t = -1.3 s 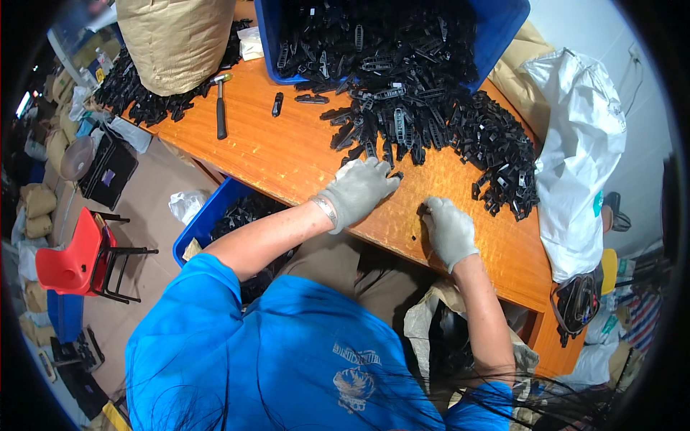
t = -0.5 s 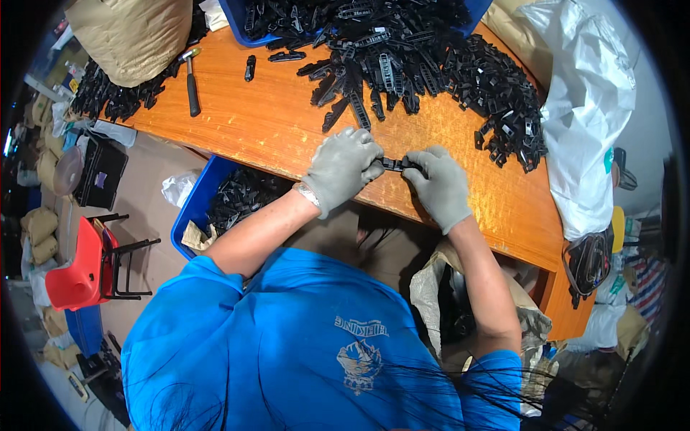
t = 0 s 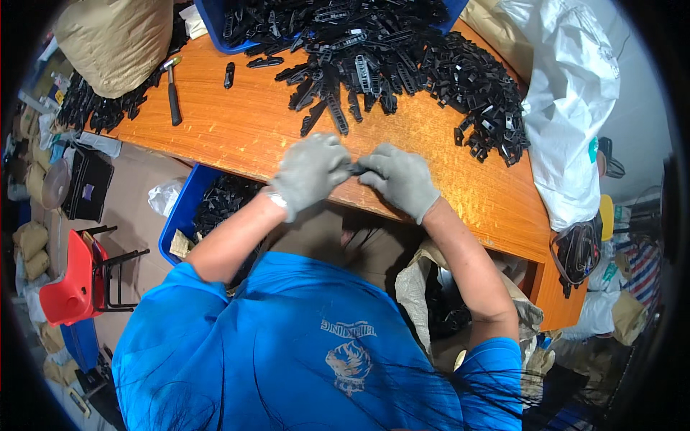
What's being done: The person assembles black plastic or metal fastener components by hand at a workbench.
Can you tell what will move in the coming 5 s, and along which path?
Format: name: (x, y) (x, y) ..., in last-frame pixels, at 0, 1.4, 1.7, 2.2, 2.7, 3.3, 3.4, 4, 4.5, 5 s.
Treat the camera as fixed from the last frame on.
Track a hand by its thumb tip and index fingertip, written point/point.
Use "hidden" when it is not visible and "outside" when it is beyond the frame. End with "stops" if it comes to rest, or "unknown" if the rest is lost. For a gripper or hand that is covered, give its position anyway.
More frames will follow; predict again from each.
long black plastic clip body: (313, 117) (340, 146) (343, 157) (333, 152) (272, 134) hidden hidden hidden hidden hidden
small black clip lever: hidden (392, 164) (365, 153) (342, 152) hidden hidden hidden hidden hidden hidden
long black plastic clip body: (337, 116) (337, 116) (337, 116) (337, 116) (337, 116) (346, 124) (349, 124) (357, 134) (348, 149) (343, 146)
small black clip lever: hidden hidden hidden hidden hidden (421, 154) (417, 156) (391, 166) (376, 154) (352, 147)
left hand: (341, 169)/(340, 161) (332, 158)/(338, 142) (330, 163)/(325, 153) (331, 159)/(330, 152) (261, 141)/(270, 124) (337, 124)/(344, 114) (339, 125)/(345, 115) (361, 146)/(369, 123) (336, 155)/(334, 144) (340, 153)/(337, 146)
right hand: (370, 175)/(372, 164) (395, 170)/(396, 161) (367, 163)/(367, 152) (345, 161)/(344, 154) (489, 160)/(482, 147) (432, 159)/(425, 147) (429, 158)/(420, 148) (393, 171)/(394, 159) (376, 165)/(376, 156) (352, 154)/(356, 151)

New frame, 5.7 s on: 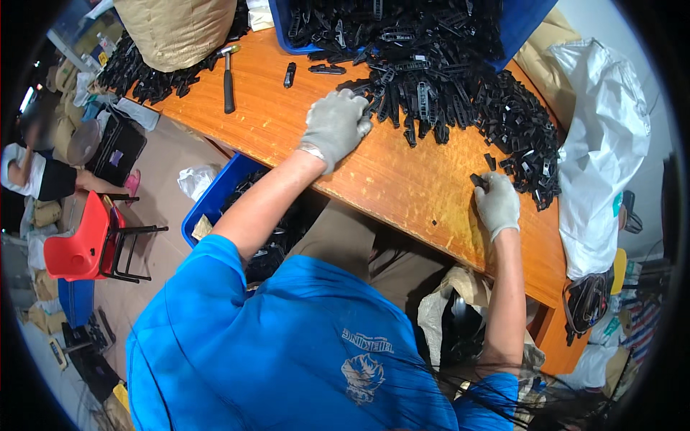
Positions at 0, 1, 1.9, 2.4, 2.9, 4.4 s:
small black clip lever: (478, 181) (424, 195) (387, 158) hidden hidden hidden
long black plastic clip body: hidden (347, 115) (347, 115) (347, 115) (358, 126) (384, 163)
small black clip lever: (491, 162) (491, 162) (491, 162) (492, 159) (479, 168) (393, 166)
left hand: (366, 122)/(362, 108) (369, 166)/(370, 156) (370, 162)/(372, 156) (310, 131)/(311, 121) (350, 132)/(344, 133) (377, 170)/(373, 161)
right hand: (478, 188)/(484, 181) (423, 201)/(427, 192) (387, 164)/(389, 159) (494, 166)/(498, 155) (482, 173)/(483, 163) (384, 170)/(388, 166)

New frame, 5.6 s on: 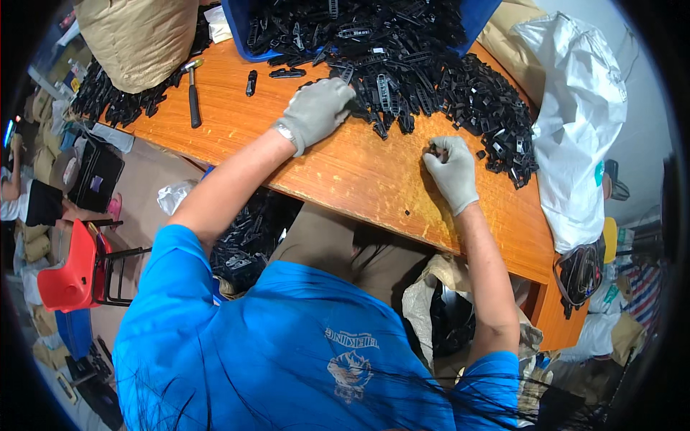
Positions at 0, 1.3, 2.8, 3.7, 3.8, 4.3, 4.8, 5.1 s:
long black plastic clip body: (351, 106) (340, 155) hidden hidden hidden hidden hidden hidden
small black clip lever: (436, 152) (348, 154) hidden hidden hidden hidden hidden hidden
long black plastic clip body: hidden (346, 122) (351, 159) hidden hidden hidden hidden hidden
small black clip lever: hidden (430, 155) (375, 158) hidden hidden hidden hidden hidden
long black plastic clip body: hidden hidden hidden hidden hidden (340, 105) (347, 143) (355, 149)
left hand: (343, 109)/(350, 99) (336, 162)/(334, 156) (342, 165)/(341, 150) (280, 126)/(284, 109) (300, 111)/(301, 84) (329, 115)/(335, 97) (338, 147)/(342, 130) (343, 155)/(348, 144)
right hand: (430, 155)/(433, 146) (350, 161)/(351, 154) (376, 164)/(375, 155) (415, 170)/(415, 162) (441, 161)/(442, 153) (469, 160)/(466, 139) (444, 171)/(443, 156) (435, 174)/(437, 161)

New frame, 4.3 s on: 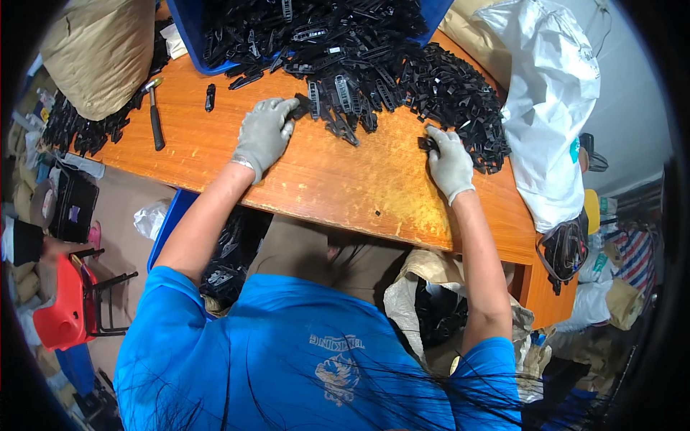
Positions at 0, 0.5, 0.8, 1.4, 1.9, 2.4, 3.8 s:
long black plastic clip body: (299, 110) (309, 148) (317, 154) (321, 163) (321, 178) (318, 183) hidden
small black clip lever: hidden (410, 157) (402, 161) (393, 182) (386, 195) (341, 180) hidden
long black plastic clip body: hidden (317, 135) (316, 146) (321, 151) (310, 151) (310, 151) (316, 159)
left hand: (289, 122)/(293, 102) (300, 154)/(302, 136) (306, 162)/(310, 149) (308, 175)/(306, 164) (315, 184)/(313, 172) (307, 188)/(304, 177) (311, 162)/(306, 153)
right hand: (436, 151)/(431, 130) (411, 164)/(408, 150) (402, 169)/(403, 156) (387, 191)/(392, 181) (380, 207)/(396, 194) (336, 191)/(340, 175) (369, 181)/(370, 170)

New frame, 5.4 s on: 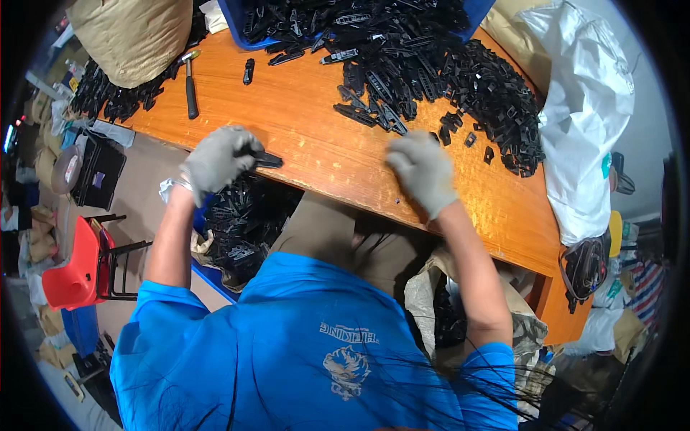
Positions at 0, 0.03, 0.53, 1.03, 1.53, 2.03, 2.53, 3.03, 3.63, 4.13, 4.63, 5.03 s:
long black plastic clip body: (355, 114) (355, 114) (358, 121) (355, 137) (353, 139) (251, 163) hidden hidden hidden hidden hidden hidden
small black clip lever: (433, 137) (432, 137) (416, 145) (400, 153) (358, 137) hidden hidden hidden hidden hidden hidden hidden
long black plastic clip body: hidden hidden hidden hidden hidden (395, 120) (398, 123) (395, 145) (379, 158) (378, 159) (289, 177) hidden
small black clip lever: hidden hidden hidden hidden hidden hidden (449, 129) (436, 156) (421, 164) (397, 158) hidden hidden
long black plastic clip body: hidden hidden hidden hidden hidden hidden hidden (348, 100) (348, 100) (348, 100) (348, 100) (355, 119)
left hand: (251, 162)/(254, 152) (254, 156)/(258, 146) (344, 122)/(341, 116) (340, 143)/(339, 134) (347, 146)/(344, 140) (238, 169)/(239, 154) (377, 123)/(385, 112) (388, 147)/(386, 138) (363, 162)/(362, 154) (366, 163)/(363, 155) (281, 171)/(291, 156) (346, 111)/(356, 107)
right hand: (382, 158)/(383, 153) (399, 151)/(399, 146) (420, 152)/(417, 151) (403, 163)/(400, 153) (368, 144)/(368, 143) (418, 159)/(416, 150) (443, 137)/(451, 126) (430, 159)/(440, 147) (421, 171)/(418, 161) (393, 167)/(393, 157) (388, 169)/(387, 163) (456, 130)/(453, 122)

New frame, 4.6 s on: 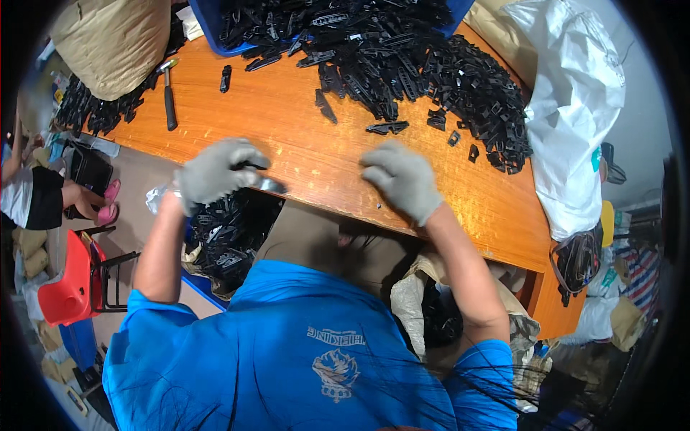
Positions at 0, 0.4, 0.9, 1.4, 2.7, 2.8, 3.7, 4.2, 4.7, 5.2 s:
long black plastic clip body: (326, 106) (332, 124) (341, 146) (343, 158) (278, 157) stops
small black clip lever: hidden (435, 117) (410, 153) (373, 161) hidden hidden hidden hidden hidden hidden
long black plastic clip body: (387, 127) (387, 127) (387, 127) (387, 127) (391, 130) (391, 133) (378, 144) (370, 151) (372, 152) (364, 147)
small black clip lever: hidden hidden hidden hidden (451, 141) (453, 144) (422, 153) (401, 182) (392, 158) (372, 148)
left hand: (261, 179)/(270, 163) (325, 115)/(335, 110) (337, 135)/(342, 120) (328, 161)/(328, 148) (379, 140)/(383, 129) (377, 142)/(381, 132) (381, 172)/(389, 157) (381, 197)/(378, 190) (360, 154)/(358, 145) (358, 151)/(356, 145)
right hand: (369, 173)/(369, 166) (440, 129)/(436, 120) (404, 159)/(403, 143) (374, 171)/(376, 161) (448, 145)/(454, 140) (448, 146)/(454, 140) (421, 157)/(431, 154) (394, 185)/(399, 180) (386, 171)/(389, 157) (373, 155)/(372, 146)

